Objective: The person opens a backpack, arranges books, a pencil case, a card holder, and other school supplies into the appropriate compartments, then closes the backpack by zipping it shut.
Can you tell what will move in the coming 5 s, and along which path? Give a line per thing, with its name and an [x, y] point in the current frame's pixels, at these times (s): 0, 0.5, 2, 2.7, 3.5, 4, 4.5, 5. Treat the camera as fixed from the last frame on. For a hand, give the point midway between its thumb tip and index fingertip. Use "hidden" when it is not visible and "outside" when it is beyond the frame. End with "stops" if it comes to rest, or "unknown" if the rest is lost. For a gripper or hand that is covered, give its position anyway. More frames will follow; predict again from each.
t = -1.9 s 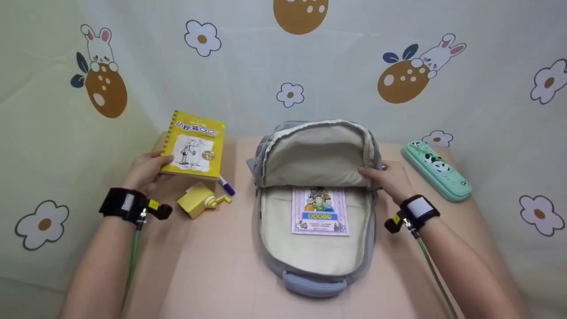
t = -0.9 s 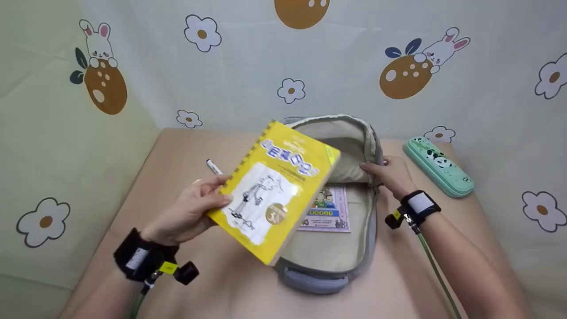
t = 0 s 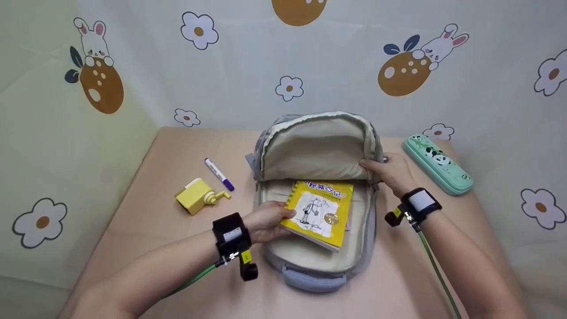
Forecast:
left hand: [294, 212] [298, 198] [260, 171] [262, 177] [263, 189] [262, 195] [255, 183] [253, 185]
right hand: [361, 167] [359, 168] [359, 169] [370, 181] [361, 197] [359, 207] [363, 209] [357, 214]

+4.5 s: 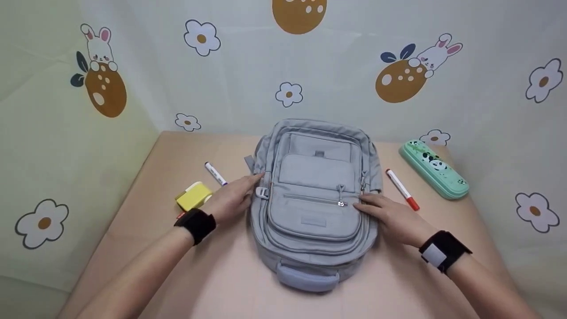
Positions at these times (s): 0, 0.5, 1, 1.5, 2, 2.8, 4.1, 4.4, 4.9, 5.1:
left hand: [254, 186] [252, 188] [252, 189] [254, 191] [253, 192] [243, 201] [242, 209] [242, 213] [246, 229] [246, 230]
right hand: [361, 213] [356, 217] [323, 197] [281, 194] [264, 199] [266, 200] [271, 232] stops

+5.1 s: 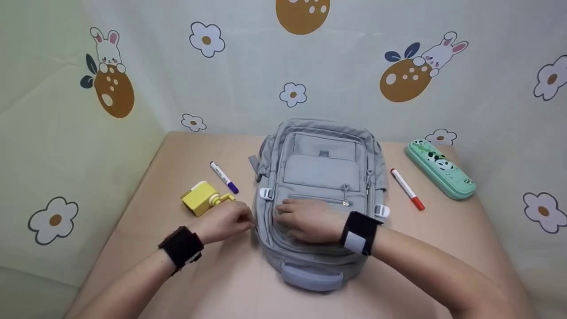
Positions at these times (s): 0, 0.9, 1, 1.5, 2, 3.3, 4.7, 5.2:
left hand: [250, 228] [249, 229] [249, 230] [258, 243] [262, 246] [269, 259] [278, 270] [303, 275]
right hand: [279, 230] [327, 275] [328, 272] [327, 266] [328, 267] [354, 258] [369, 248] [367, 245]

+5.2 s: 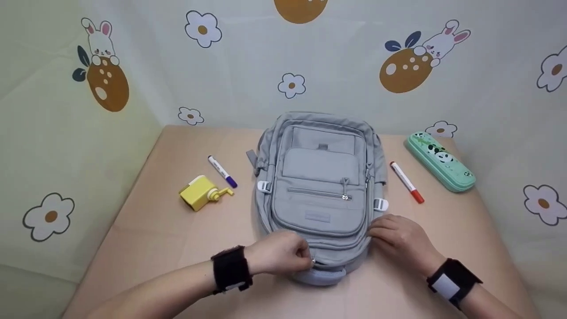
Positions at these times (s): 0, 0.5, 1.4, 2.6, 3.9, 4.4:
left hand: [302, 269] [305, 268] [268, 238] [270, 237] [298, 254] [304, 258]
right hand: [366, 239] [365, 240] [366, 240] [321, 262] [341, 262] [345, 263]

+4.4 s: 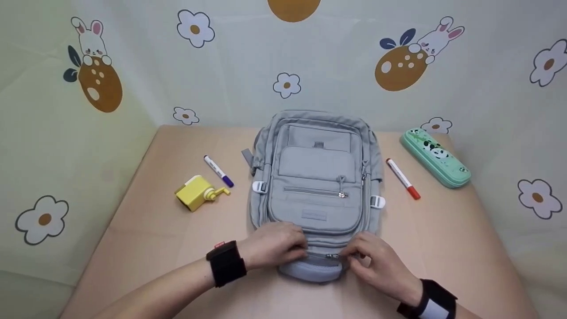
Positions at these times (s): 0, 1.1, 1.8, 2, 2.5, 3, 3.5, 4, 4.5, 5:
left hand: [302, 256] [303, 260] [334, 256] [333, 256] [333, 258] [348, 246] [361, 234] stops
right hand: [343, 260] [370, 245] [371, 246] [377, 242] [386, 221] [386, 219] [387, 220] [385, 205] [384, 182] [383, 182]

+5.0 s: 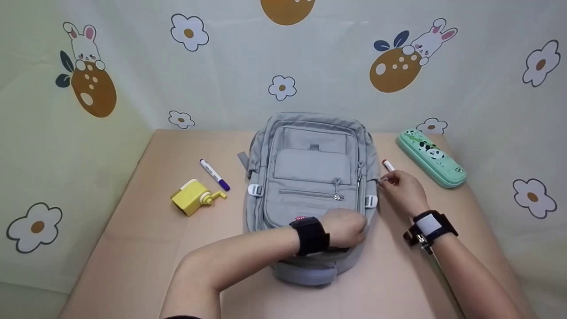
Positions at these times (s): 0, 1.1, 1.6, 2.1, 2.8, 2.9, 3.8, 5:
left hand: [355, 236] [359, 221] [356, 213] [357, 211] [356, 211] [356, 211] [330, 243] [323, 241]
right hand: [379, 183] [369, 171] [356, 163] [362, 173] [369, 198] [370, 202] [363, 199] [362, 223]

